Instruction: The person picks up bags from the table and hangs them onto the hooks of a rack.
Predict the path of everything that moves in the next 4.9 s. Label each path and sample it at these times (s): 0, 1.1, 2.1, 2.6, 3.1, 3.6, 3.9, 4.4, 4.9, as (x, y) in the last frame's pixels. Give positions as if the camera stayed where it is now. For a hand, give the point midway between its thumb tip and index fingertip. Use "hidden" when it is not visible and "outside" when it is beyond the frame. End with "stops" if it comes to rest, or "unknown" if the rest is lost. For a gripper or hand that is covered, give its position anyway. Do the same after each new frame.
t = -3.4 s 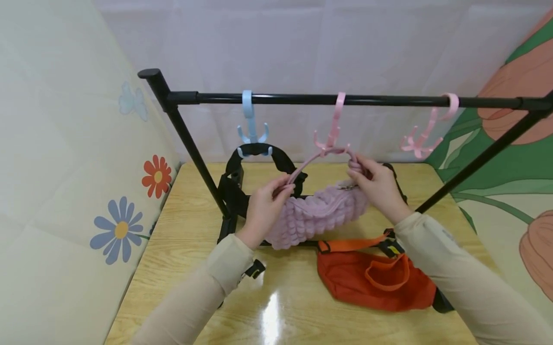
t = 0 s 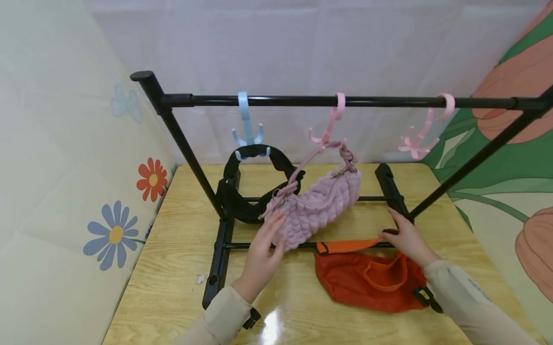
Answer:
orange waist bag: (372, 280) (372, 280) (372, 280) (370, 275) (370, 261) (373, 259) (376, 258) (378, 256) (379, 251)
left hand: (287, 230) (292, 235) (294, 240) (298, 241) (306, 244) (320, 244) (331, 242) (337, 238) (336, 234)
right hand: (389, 221) (397, 237) (405, 236) (401, 218) (404, 217) (405, 217) (407, 216) (409, 214) (422, 202)

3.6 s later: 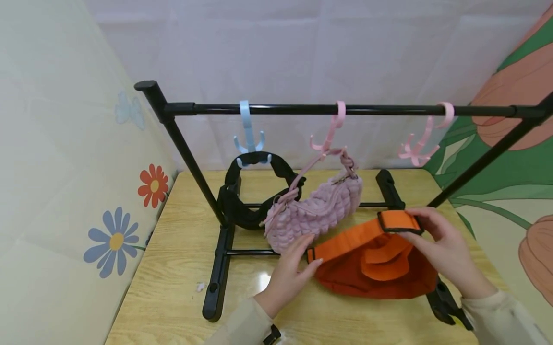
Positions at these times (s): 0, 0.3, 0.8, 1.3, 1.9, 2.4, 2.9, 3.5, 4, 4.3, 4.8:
orange waist bag: (375, 266) (377, 265) (380, 264) (380, 258) (394, 252) (403, 245) (411, 240) (413, 234) stops
left hand: (322, 250) (332, 248) (338, 244) (338, 240) (346, 233) (355, 222) (364, 215) (370, 205) (374, 201) (375, 197) (378, 196)
right hand: (407, 223) (409, 222) (410, 221) (424, 209) (453, 193) (465, 181) (475, 170) (474, 156) (471, 149) (469, 146) (464, 142)

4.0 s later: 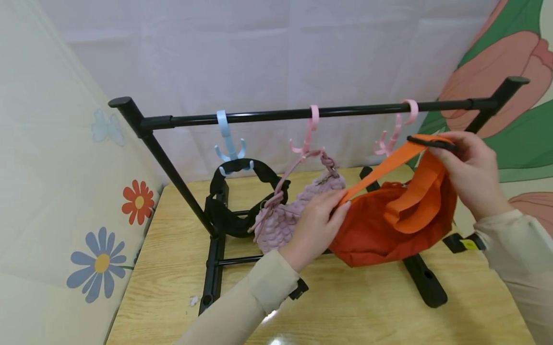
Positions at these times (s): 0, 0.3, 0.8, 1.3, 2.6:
orange waist bag: (391, 222) (391, 221) (392, 221) (392, 222) (375, 216)
right hand: (437, 141) (436, 139) (431, 136) (424, 136) (404, 155)

